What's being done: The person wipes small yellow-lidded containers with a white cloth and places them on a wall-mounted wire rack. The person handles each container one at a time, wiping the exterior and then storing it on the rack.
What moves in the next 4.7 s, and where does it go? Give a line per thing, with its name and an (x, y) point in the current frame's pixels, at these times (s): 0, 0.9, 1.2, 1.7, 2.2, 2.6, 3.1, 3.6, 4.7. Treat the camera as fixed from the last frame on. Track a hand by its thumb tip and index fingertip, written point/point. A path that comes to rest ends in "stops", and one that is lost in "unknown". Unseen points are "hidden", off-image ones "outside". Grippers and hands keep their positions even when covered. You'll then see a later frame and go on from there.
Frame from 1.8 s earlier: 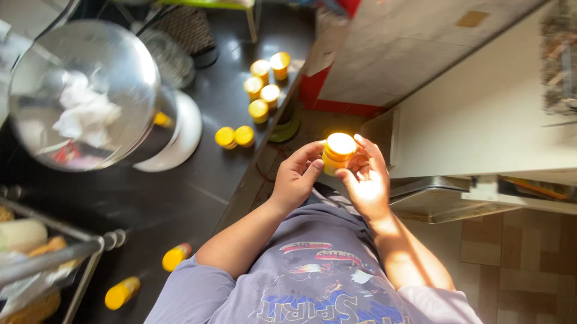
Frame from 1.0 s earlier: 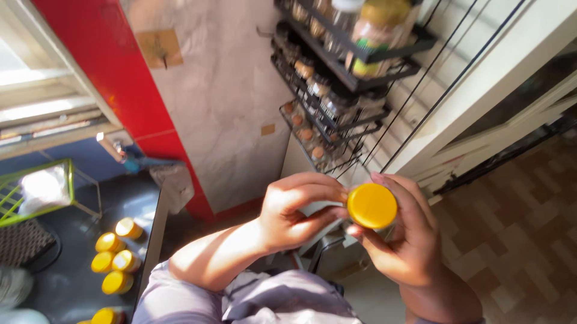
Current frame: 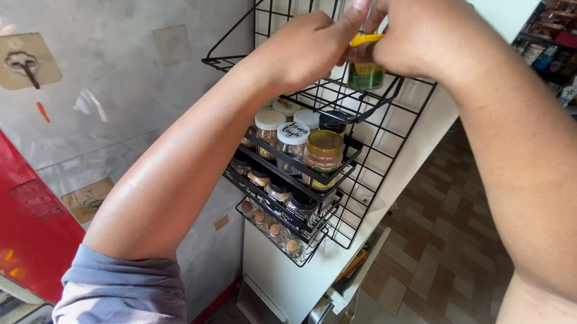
yellow-lidded jar with green label: (365, 63) (364, 60) (360, 59) (360, 56) (348, 56) (353, 55) (341, 59) hidden hidden
left hand: (360, 8)/(337, 60) (361, 17)/(361, 46) (354, 18)/(364, 35) (345, 15)/(353, 37) (346, 12)/(356, 37) (348, 6)/(360, 17) (332, 41)/(327, 31) (279, 276)/(246, 230) outside
right hand: (352, 57)/(367, 29) (356, 55)/(367, 37) (360, 51)/(372, 32) (358, 50)/(374, 30) (350, 49)/(370, 32) (357, 43)/(374, 24) (352, 89)/(368, 70) (372, 299)/(375, 269) outside

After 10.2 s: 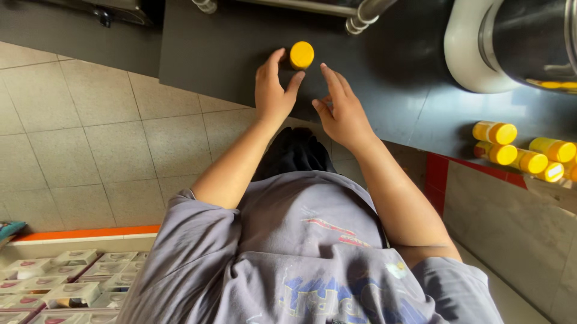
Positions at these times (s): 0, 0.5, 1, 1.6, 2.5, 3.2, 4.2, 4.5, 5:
yellow-lidded jar with orange label: (301, 56) (307, 70) (363, 103) (534, 195) outside hidden outside outside hidden
left hand: (303, 77)/(282, 50) (300, 83)/(296, 60) (345, 106)/(345, 95) (482, 174)/(502, 159) outside outside outside outside outside
right hand: (316, 105)/(325, 67) (306, 99)/(320, 62) (350, 114)/(371, 94) (484, 181)/(534, 180) outside outside outside outside unknown

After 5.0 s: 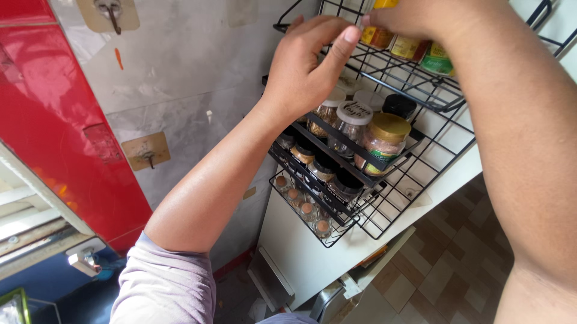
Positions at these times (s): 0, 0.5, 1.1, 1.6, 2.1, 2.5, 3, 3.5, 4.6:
left hand: (357, 35)/(355, 29) (308, 229)/(298, 206) outside outside outside outside outside outside outside

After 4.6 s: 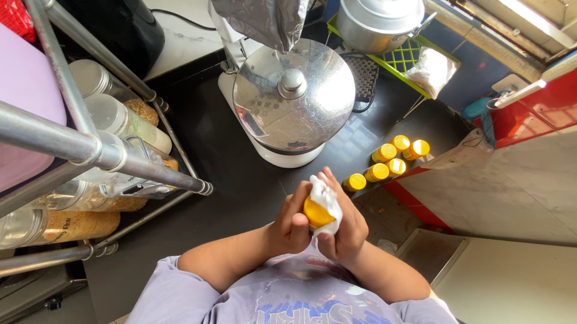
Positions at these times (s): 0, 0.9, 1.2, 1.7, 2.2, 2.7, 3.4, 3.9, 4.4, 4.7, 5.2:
yellow-lidded jar with teal label: (318, 212) (310, 203) (308, 180) (306, 176) (314, 177) (304, 177) (304, 177) (314, 183) (303, 171) (307, 173) (325, 189)
white cloth: (327, 203) (334, 202) (299, 208) (310, 203) (315, 196) (310, 200) (333, 185) (335, 174) (349, 166) (320, 172) (339, 182)
left hand: (305, 219)/(322, 192) (326, 231)/(318, 177) (281, 173)/(311, 165) (297, 189)/(314, 164) (290, 183)/(317, 156) (287, 186)/(317, 164) (293, 190)/(302, 160) (312, 202)/(311, 169) (285, 173)/(298, 148) (296, 176)/(304, 150) (319, 208)/(325, 170)
right hand: (323, 223)/(331, 192) (327, 218)/(324, 201) (303, 217)/(303, 211) (314, 207)/(309, 204) (317, 203)/(318, 205) (320, 201)/(323, 202) (344, 188)/(343, 172) (328, 192)/(331, 179) (357, 180)/(355, 161) (313, 197)/(321, 168) (322, 198)/(336, 184)

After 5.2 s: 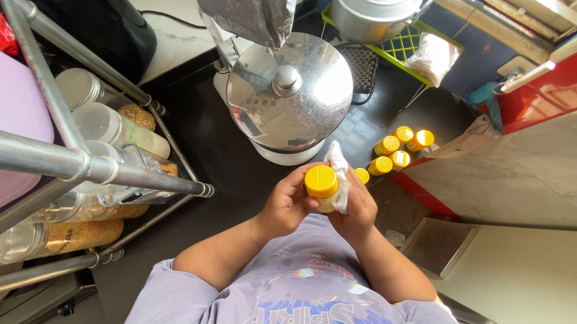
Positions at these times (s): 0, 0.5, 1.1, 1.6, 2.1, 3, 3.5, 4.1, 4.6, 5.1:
yellow-lidded jar with teal label: (322, 186) (311, 181) (306, 174) (319, 175) (322, 186) (310, 187) (307, 190) (301, 173) (290, 162) (313, 177)
white cloth: (340, 176) (333, 198) (328, 182) (320, 192) (342, 172) (310, 189) (313, 161) (318, 165) (334, 179) hidden
left hand: (319, 204)/(324, 165) (306, 191)/(318, 162) (287, 169)/(310, 150) (308, 185)/(325, 162) (299, 174)/(323, 158) (313, 206)/(313, 169) (306, 206)/(307, 152) (307, 180)/(305, 138) (293, 168)/(286, 143) (305, 186)/(315, 161)
right hand: (323, 193)/(336, 178) (317, 204)/(332, 204) (322, 194)/(325, 194) (321, 208)/(327, 199) (323, 195)/(341, 173) (305, 214)/(310, 196) (299, 210)/(311, 176) (298, 188)/(315, 170) (335, 176)/(340, 176) (303, 197)/(313, 168)

